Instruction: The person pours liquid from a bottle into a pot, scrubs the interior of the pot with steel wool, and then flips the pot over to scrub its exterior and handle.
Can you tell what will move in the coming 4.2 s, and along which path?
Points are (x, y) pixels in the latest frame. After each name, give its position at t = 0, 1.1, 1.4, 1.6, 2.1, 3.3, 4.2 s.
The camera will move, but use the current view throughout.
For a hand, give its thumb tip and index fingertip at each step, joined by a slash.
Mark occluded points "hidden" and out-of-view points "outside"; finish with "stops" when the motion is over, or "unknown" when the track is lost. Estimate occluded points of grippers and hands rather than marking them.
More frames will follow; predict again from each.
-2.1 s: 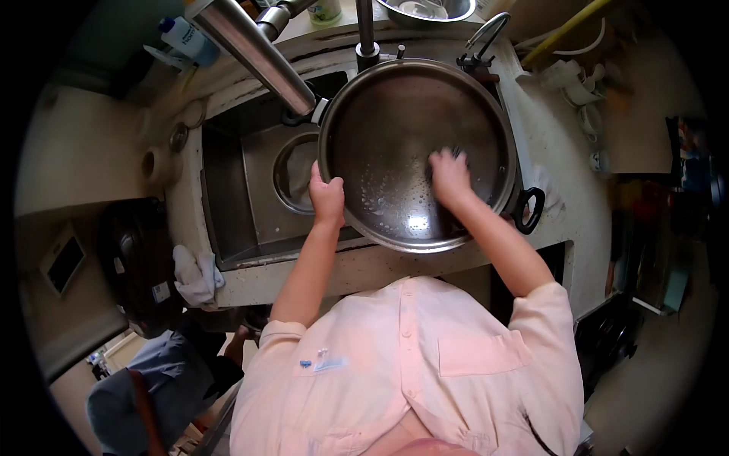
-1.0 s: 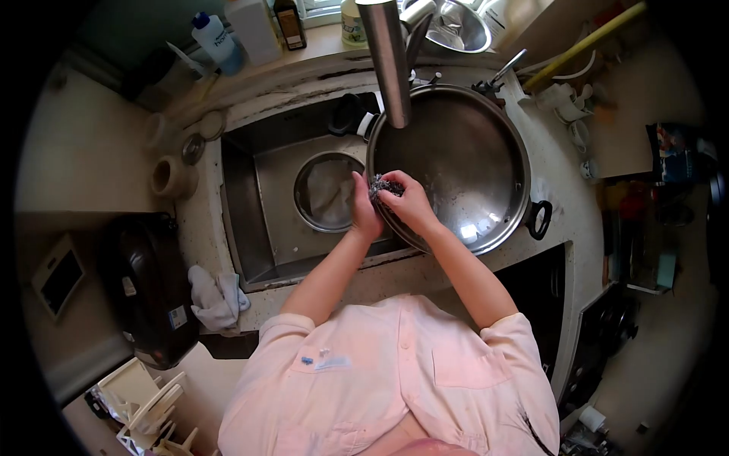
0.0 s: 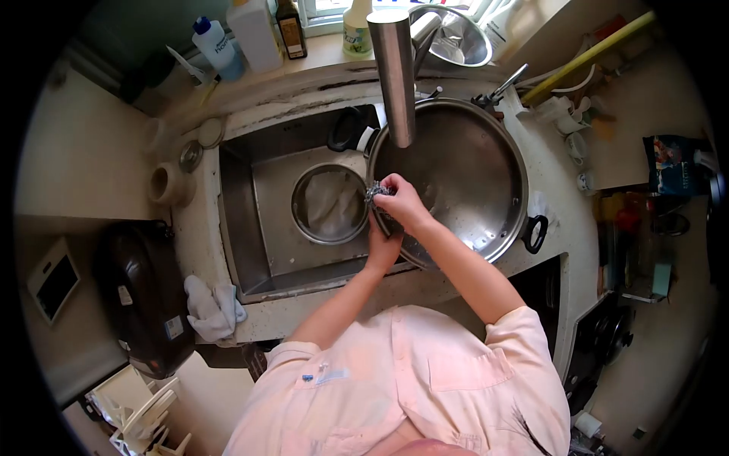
steel wool scrubber: (377, 194) (475, 124) (427, 131) (411, 208) (418, 143) (424, 236) (429, 235)
right hand: (371, 190)/(379, 186) (477, 112)/(479, 117) (421, 137)/(429, 132) (418, 215)/(412, 201) (420, 159)/(415, 149) (436, 243)/(423, 234) (437, 242)/(426, 237)

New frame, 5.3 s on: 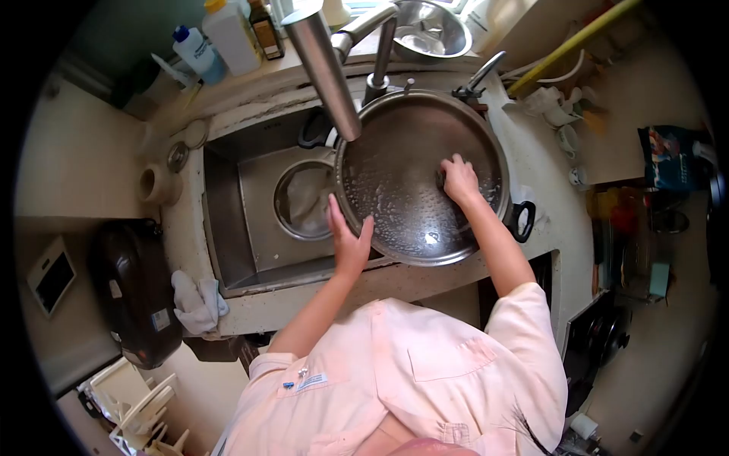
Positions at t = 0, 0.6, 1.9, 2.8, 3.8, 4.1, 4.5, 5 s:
large steel pot with black handles: (423, 177) (432, 180) (451, 189) (420, 179) stops
steel wool scrubber: (448, 174) (543, 205) (423, 218) (322, 150) (309, 155) (305, 157) (311, 157) (319, 156)
left hand: (371, 219)/(345, 197) (402, 265)/(401, 257) (426, 213)/(418, 195) (323, 146)/(327, 137) (324, 151)/(327, 145) (310, 167)/(311, 156) (320, 126)/(319, 117) (323, 145)/(326, 138)
right hand: (449, 173)/(444, 164) (544, 207)/(547, 198) (523, 223)/(536, 208) (531, 190)/(526, 189) (531, 179)/(528, 179) stops

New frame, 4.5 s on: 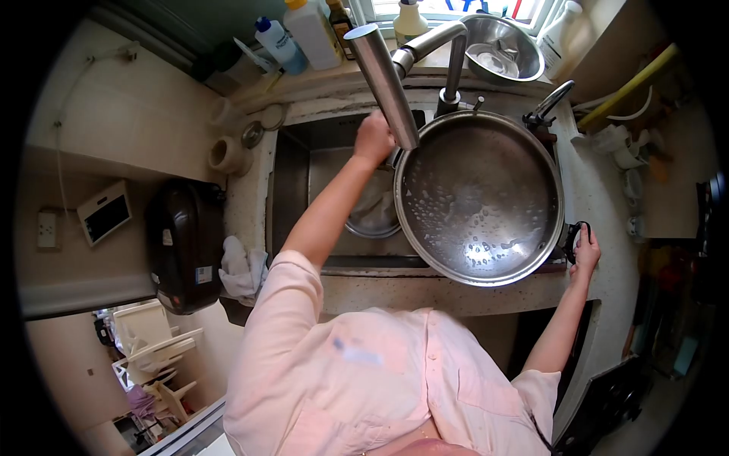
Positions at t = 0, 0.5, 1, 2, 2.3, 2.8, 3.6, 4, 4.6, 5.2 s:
steel wool scrubber: (376, 158) (384, 159) (391, 160) (377, 161) (371, 153) (362, 142) (373, 131) (368, 147) (362, 142) (479, 215)
left hand: (390, 131)/(390, 122) (390, 150)/(393, 143) (390, 159)/(393, 154) (378, 167)/(381, 159) (391, 129)/(392, 120) (361, 129)/(353, 122) (377, 117)/(376, 124) (378, 143)/(364, 135) (378, 138)/(366, 131) (471, 229)/(483, 206)

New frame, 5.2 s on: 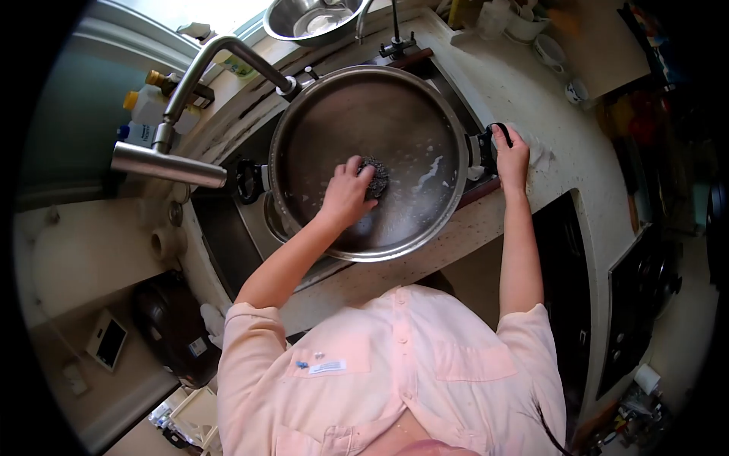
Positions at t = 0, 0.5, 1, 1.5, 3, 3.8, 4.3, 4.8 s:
steel wool scrubber: (370, 179) (358, 155) (357, 174) (362, 151) (350, 188) (367, 183) (367, 183) (351, 177)
left hand: (369, 196)/(369, 168) (360, 169)/(353, 145) (356, 184)/(358, 179) (360, 162)/(358, 140) (357, 193)/(349, 171) (293, 201)/(261, 204) (292, 205)/(283, 201) (292, 210)/(280, 200)
right hand: (495, 126)/(497, 125) (497, 126)/(499, 126) (496, 124)/(498, 125) (495, 121)/(497, 121) (493, 122)/(495, 122) (493, 119)/(493, 118) (384, 196)/(370, 173) (359, 189)/(347, 185)

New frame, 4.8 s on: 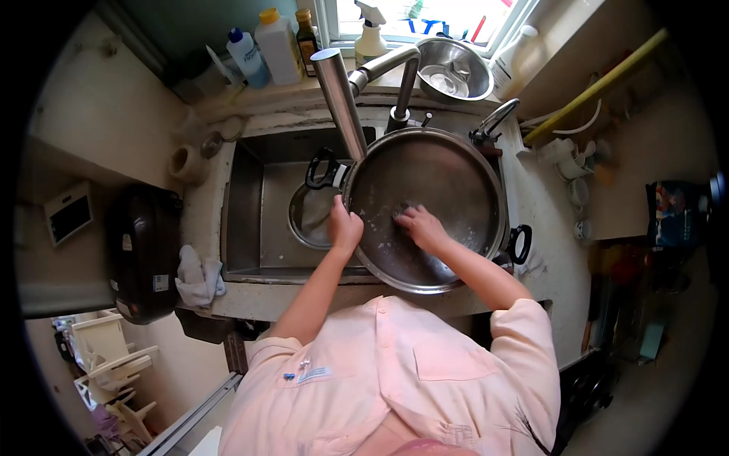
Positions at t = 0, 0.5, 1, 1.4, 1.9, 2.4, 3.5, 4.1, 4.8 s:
steel wool scrubber: (404, 214) (364, 197) (360, 204) (475, 187) (468, 184) (412, 158) (369, 199) (423, 221) (415, 207)
left hand: (351, 213)/(344, 199) (351, 213)/(342, 196) (351, 210)/(344, 192) (352, 217)/(346, 198) (353, 218)/(347, 199) (355, 204)/(346, 196) (343, 192)/(356, 190) (342, 193)/(344, 190) (345, 194)/(336, 190)
right hand: (411, 228)/(403, 219) (377, 202)/(370, 187) (362, 211)/(361, 196) (450, 196)/(450, 187) (450, 195)/(450, 182) (401, 165)/(407, 152) (369, 206)/(371, 189) (423, 220)/(422, 218) (413, 218)/(415, 204)

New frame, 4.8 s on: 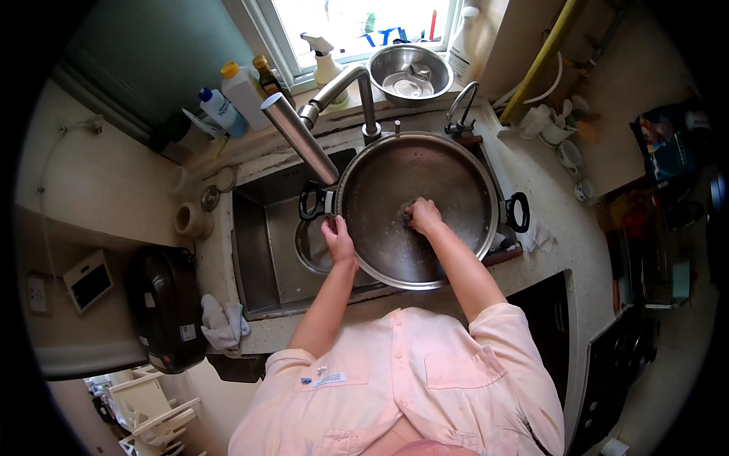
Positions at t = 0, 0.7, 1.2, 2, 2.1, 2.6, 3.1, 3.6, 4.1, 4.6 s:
steel wool scrubber: (410, 213) (410, 213) (410, 215) (410, 213) (409, 213) (409, 211) (409, 211) (413, 204) (432, 178) (471, 210)
left hand: (338, 216)/(330, 215) (344, 204)/(310, 187) (348, 200)/(337, 185) (339, 185)/(333, 183) (335, 186)/(326, 180) (359, 236)/(340, 230) (361, 245)/(346, 226) stops
right hand: (409, 224)/(409, 211) (409, 222)/(408, 210) (410, 222)/(407, 211) (410, 217)/(407, 212) (409, 217)/(407, 211) (408, 217)/(408, 209) (409, 221)/(404, 205) (418, 213)/(411, 201) (433, 197)/(422, 187) (458, 229)/(451, 218)

